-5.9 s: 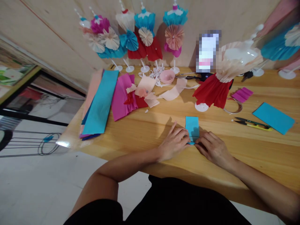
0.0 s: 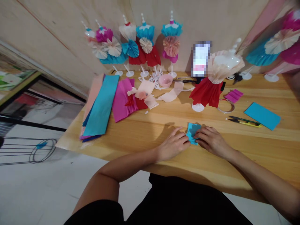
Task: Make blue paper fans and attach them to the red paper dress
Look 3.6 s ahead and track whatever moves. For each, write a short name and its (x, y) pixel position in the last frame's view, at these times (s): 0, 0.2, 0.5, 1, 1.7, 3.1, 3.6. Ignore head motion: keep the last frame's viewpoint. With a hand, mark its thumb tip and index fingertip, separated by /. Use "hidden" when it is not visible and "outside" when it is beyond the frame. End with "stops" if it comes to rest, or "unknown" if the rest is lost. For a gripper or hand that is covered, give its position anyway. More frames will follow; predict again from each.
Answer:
narrow blue paper strip: (193, 134) (193, 134) (194, 134) (195, 133) (198, 127) (207, 127) (205, 127)
left hand: (187, 144)/(189, 144) (187, 143)/(188, 144) (187, 144)/(188, 145) (187, 144)/(189, 145) (187, 145)/(187, 146) (207, 136)/(206, 133) (202, 134)/(203, 132)
right hand: (198, 141)/(195, 139) (197, 138)/(196, 138) (198, 138)/(198, 138) (202, 134)/(202, 134) (195, 144)/(193, 144) (207, 137)/(209, 135) (203, 137)/(205, 135)

